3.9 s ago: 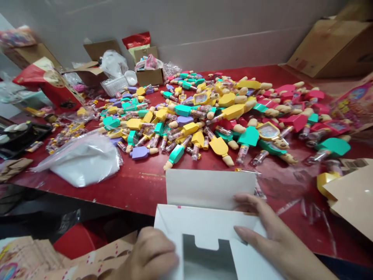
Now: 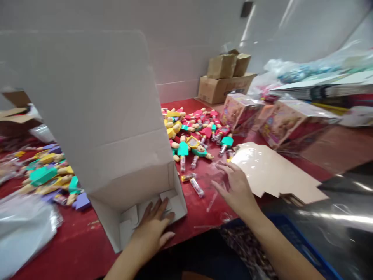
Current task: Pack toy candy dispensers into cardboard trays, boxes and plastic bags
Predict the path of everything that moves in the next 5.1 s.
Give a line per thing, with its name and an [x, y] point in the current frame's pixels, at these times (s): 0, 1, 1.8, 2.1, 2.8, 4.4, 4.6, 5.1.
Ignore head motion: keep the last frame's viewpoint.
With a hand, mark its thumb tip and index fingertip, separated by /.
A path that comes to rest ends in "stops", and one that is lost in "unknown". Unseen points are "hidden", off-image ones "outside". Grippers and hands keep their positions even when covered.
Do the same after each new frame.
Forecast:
white cardboard display box: [125, 167] [136, 167] stops
brown cardboard insert: [271, 173] [201, 173] [183, 175] [152, 167] [171, 217] [177, 209] [165, 216] [162, 218]
purple candy dispenser: [82, 201] [82, 201] [82, 201] [82, 201] [82, 201] [82, 201] [92, 213] [76, 209]
left hand: [169, 234]/[176, 218] [177, 198]/[163, 185] [80, 208]/[82, 206] [55, 197]/[75, 184] [132, 245]/[130, 233] [102, 207]/[98, 195] [106, 208]/[101, 202] [107, 182]/[103, 184]
right hand: [215, 182]/[219, 168] [204, 192]/[221, 165] [195, 184]/[213, 152] unknown

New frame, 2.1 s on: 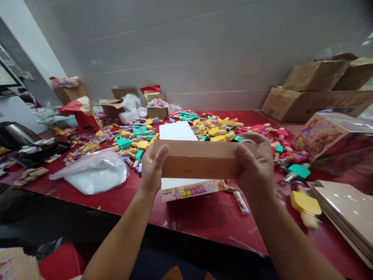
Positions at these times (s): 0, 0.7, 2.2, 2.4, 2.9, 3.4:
brown cardboard insert: [199, 159] [198, 204] [204, 207] [193, 206] [193, 206] [182, 192]
purple candy dispenser: [144, 167] [144, 167] [144, 167] [147, 176] [139, 169] [136, 201]
left hand: [165, 147]/[164, 147] [178, 208]/[178, 199] [151, 176]/[151, 166] [153, 178]/[151, 173] [158, 160]/[154, 160] [149, 211]/[141, 215]

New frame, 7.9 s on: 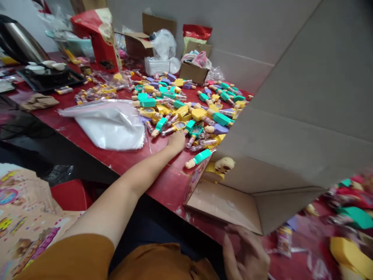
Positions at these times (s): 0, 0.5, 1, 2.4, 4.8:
green candy dispenser: [189, 126] [176, 162] [272, 195] [239, 180] [248, 176]
left hand: [190, 134]/[187, 132] [167, 183]/[173, 191] [218, 230]/[224, 220] [217, 232]/[224, 217] [180, 133]/[179, 129]
right hand: [227, 234]/[229, 230] [221, 245]/[226, 221] [279, 187]/[280, 188] [240, 175]/[245, 179] unknown

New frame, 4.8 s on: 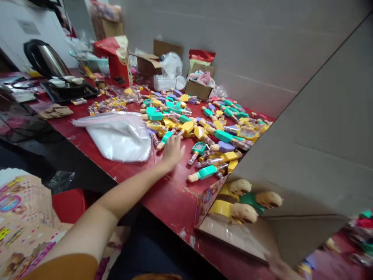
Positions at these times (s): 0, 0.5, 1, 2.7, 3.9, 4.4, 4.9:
yellow candy dispenser: [186, 128] [198, 142] [262, 248] [232, 223] stops
green candy dispenser: [166, 138] [166, 138] [166, 138] hidden [263, 218] stops
green candy dispenser: [206, 172] [206, 172] [206, 172] [206, 172] [164, 174] outside [277, 249]
left hand: [185, 149]/[184, 144] [187, 157]/[191, 173] [203, 226]/[197, 224] [208, 223]/[201, 211] [179, 195]/[186, 186] outside [204, 220]/[200, 209]

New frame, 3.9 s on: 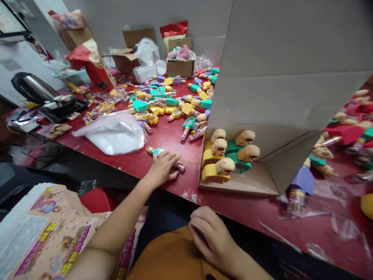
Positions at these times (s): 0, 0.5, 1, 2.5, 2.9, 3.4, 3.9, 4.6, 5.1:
purple candy dispenser: [302, 183] [302, 183] [302, 183] [302, 183] [302, 183] [302, 183] [302, 183] [302, 183] outside
green candy dispenser: [160, 155] [229, 223] [249, 178] [191, 175] stops
yellow candy dispenser: [368, 206] [368, 206] [368, 206] [219, 155] [207, 151] [209, 147] stops
yellow candy dispenser: hidden hidden hidden hidden [246, 138] [248, 136] [295, 179] [202, 158] [202, 158]
left hand: [178, 169]/[181, 159] [211, 278]/outside [200, 181]/[196, 173] [204, 170]/[199, 149] [199, 165]/[202, 142] [200, 165]/[202, 141] [199, 162]/[198, 146] [199, 167]/[199, 145] [201, 166]/[197, 149]
right hand: [195, 227]/[188, 228] [247, 239]/[231, 205] [257, 171]/[271, 170] [230, 152]/[229, 149] [198, 151]/[201, 153] [252, 145]/[256, 137] [295, 164]/[295, 163] [253, 156]/[267, 151] outside

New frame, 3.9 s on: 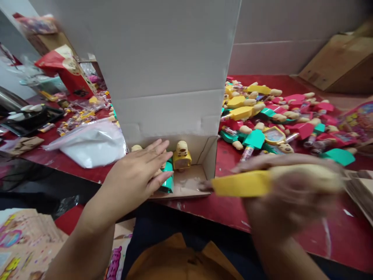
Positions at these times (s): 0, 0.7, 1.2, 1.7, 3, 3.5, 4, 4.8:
purple candy dispenser: [271, 176] [271, 176] [360, 184] [195, 183] [172, 179] stops
yellow candy dispenser: [245, 184] [177, 165] stops
red candy dispenser: hidden hidden hidden hidden hidden [177, 160] [183, 151] [186, 146]
left hand: [170, 172]/[171, 155] [170, 177]/[172, 153] [171, 176]/[171, 157] [171, 173]/[172, 158] [173, 166]/[176, 153] [172, 166]/[173, 145] [169, 165]/[173, 143] [168, 164]/[175, 144]
right hand: [245, 170]/[246, 168] [221, 160]/[233, 154] [354, 168]/[342, 150] [196, 174]/[206, 173] unknown

